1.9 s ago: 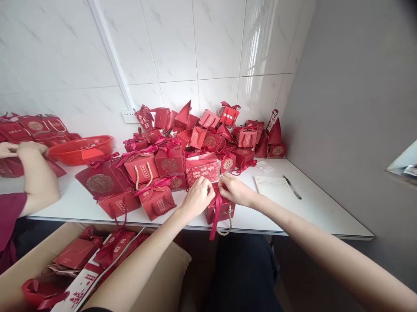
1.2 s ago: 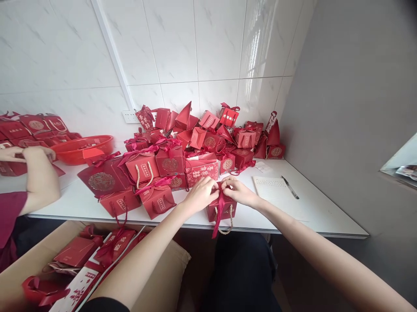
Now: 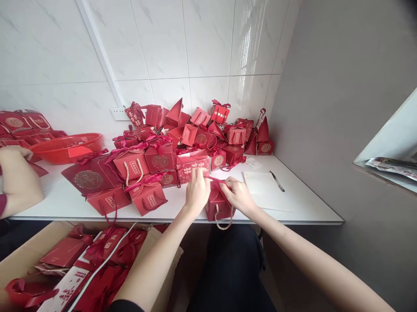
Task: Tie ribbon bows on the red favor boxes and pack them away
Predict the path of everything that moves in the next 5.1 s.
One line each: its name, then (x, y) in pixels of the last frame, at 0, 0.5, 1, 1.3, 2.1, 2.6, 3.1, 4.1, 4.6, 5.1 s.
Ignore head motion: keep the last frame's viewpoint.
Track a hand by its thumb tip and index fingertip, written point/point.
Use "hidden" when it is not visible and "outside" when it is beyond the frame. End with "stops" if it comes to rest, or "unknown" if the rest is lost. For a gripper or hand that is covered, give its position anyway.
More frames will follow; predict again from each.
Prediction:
red satin ribbon: (216, 181) (220, 185) (218, 186) (218, 187) (217, 188) (215, 156) (217, 151) (216, 148) (212, 155) (215, 154)
left hand: (201, 177)/(204, 172) (183, 158)/(187, 167) (179, 158)/(181, 157) (173, 184)/(171, 179) (190, 151)/(187, 152) (208, 139)/(209, 140) (218, 140)/(217, 140) (219, 135)/(216, 142) (215, 132)/(215, 140) (221, 141)/(212, 154)
right hand: (221, 184)/(230, 195) (250, 165)/(249, 172) (269, 159)/(263, 157) (276, 174)/(273, 173) (272, 151)/(267, 154) (219, 139)/(218, 146) (221, 134)/(225, 136) (217, 128)/(227, 118) (220, 156)/(217, 167) (215, 159)/(216, 159)

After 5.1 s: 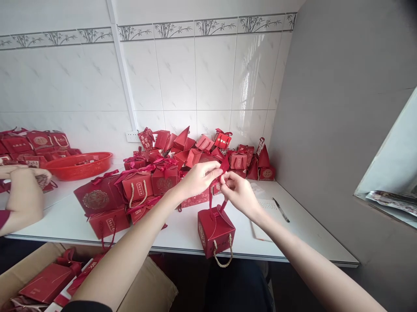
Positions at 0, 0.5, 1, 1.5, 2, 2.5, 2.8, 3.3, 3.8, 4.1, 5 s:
red favor box with gold rope handles: (216, 231) (216, 231) (216, 231) (216, 231) (216, 231) (216, 226) (223, 230) (225, 232) (226, 237) (225, 237) (223, 227)
red satin ribbon: (218, 180) (217, 179) (217, 188) (217, 213) (219, 215) (217, 217) (223, 223) (224, 228) (225, 231) (224, 231) (223, 224)
left hand: (224, 170)/(216, 180) (220, 168)/(219, 179) (188, 187)/(189, 191) (165, 211)/(166, 213) (205, 214)/(203, 219) (205, 218)/(197, 224) (207, 223)/(199, 231) (207, 225)/(200, 235) (209, 228)/(196, 237) (206, 225)/(194, 237) (218, 245)/(217, 209)
right hand: (218, 185)/(219, 184) (223, 172)/(217, 169) (242, 175)/(251, 168) (272, 212)/(271, 211) (244, 213)/(244, 216) (230, 216)/(234, 226) (236, 218)/(241, 228) (238, 224)/(247, 236) (238, 227)/(247, 239) (239, 229)/(246, 242) (229, 241)/(229, 211)

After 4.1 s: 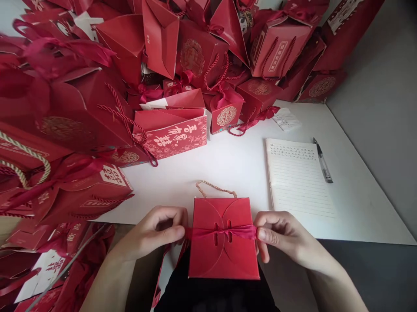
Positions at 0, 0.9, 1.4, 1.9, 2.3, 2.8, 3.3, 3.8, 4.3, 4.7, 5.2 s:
red favor box with gold rope handles: (223, 238) (223, 239) (223, 235) (222, 237) (226, 267) (218, 271) (206, 266) (205, 253) (208, 258) (209, 247) (210, 239)
red satin ribbon: (223, 231) (222, 228) (224, 224) (223, 227) (227, 250) (210, 243) (202, 227) (200, 218) (214, 220) (209, 212) (209, 209)
left hand: (187, 226)/(167, 236) (211, 263)/(212, 193) (194, 230)/(193, 228) (193, 233)/(174, 232) (196, 236)/(178, 245) (188, 241)/(197, 239) (173, 240)/(191, 250) (176, 227)/(191, 225) (219, 212)/(232, 223) (220, 196)/(218, 194) (206, 217)/(212, 211)
right hand: (253, 230)/(261, 248) (234, 277)/(238, 198) (255, 220)/(255, 233) (255, 227)/(261, 233) (279, 272)/(278, 276) (224, 240)/(209, 228) (214, 222)/(197, 216) (212, 214)/(210, 200) (215, 211)/(218, 207) (211, 218)/(243, 212) (213, 212)/(239, 217)

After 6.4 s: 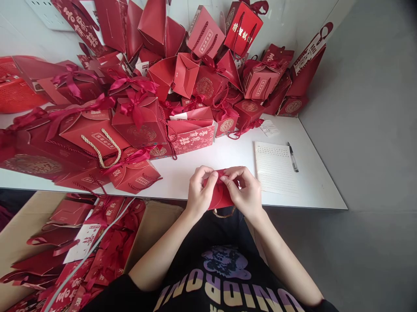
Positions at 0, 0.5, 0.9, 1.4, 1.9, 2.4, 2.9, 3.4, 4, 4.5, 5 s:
red satin ribbon: (222, 177) (222, 177) (222, 180) (222, 182) (221, 182) (214, 178) (222, 181) (223, 181) (232, 176) (235, 180) (234, 177)
left hand: (215, 172)/(215, 178) (219, 171)/(217, 176) (219, 171)/(217, 174) (213, 171)/(212, 173) (209, 188)/(211, 185) (211, 188)/(212, 189) (214, 185)/(221, 181) (210, 183)/(208, 182) (224, 180)/(222, 180) (229, 179)/(233, 177) (231, 174)/(230, 178)
right hand: (224, 177)/(229, 181) (226, 174)/(226, 176) (228, 185)/(225, 182) (240, 184)/(232, 185) (244, 183)/(242, 184) (215, 168)/(214, 168) (226, 183)/(237, 197) (237, 177)/(242, 189) (234, 160)/(236, 168) (240, 186)/(239, 179) (240, 180)/(240, 174)

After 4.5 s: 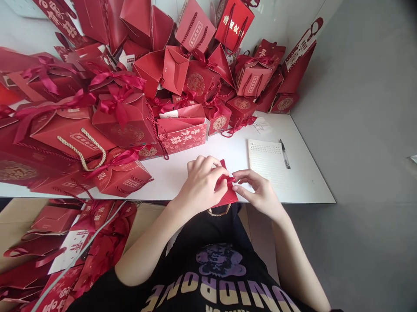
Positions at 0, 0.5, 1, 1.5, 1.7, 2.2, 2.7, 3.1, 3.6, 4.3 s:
red satin ribbon: (229, 180) (228, 177) (225, 178) (219, 178) (221, 175) (219, 175) (210, 179) (213, 180) (217, 180) (217, 183)
left hand: (223, 179)/(226, 177) (225, 174)/(223, 178) (221, 174)/(220, 180) (209, 172)/(210, 171) (214, 182)/(214, 180) (212, 183)/(210, 176) (204, 187)/(200, 194) (211, 186)/(211, 182) (211, 186)/(207, 182) (207, 185)/(195, 194)
right hand: (234, 186)/(233, 179) (233, 180)/(233, 174) (233, 179)/(231, 184) (238, 171)/(237, 181) (224, 158)/(225, 172) (210, 156)/(213, 155) (196, 172)/(198, 174) (199, 168)/(201, 172) (225, 167)/(235, 178) (230, 181)/(236, 190)

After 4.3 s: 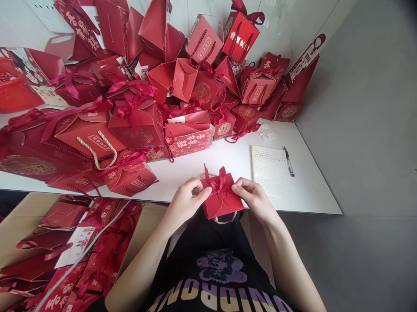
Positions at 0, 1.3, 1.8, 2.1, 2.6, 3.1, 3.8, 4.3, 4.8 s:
red favor box with gold rope handles: (222, 196) (222, 172) (222, 172) (226, 179) (229, 183) stops
red satin ribbon: (220, 186) (225, 171) (226, 172) (228, 179) (231, 185) stops
left hand: (209, 187)/(197, 196) (186, 186)/(189, 187) (223, 167)/(225, 167) (225, 178)/(225, 178) (227, 181)/(226, 182) stops

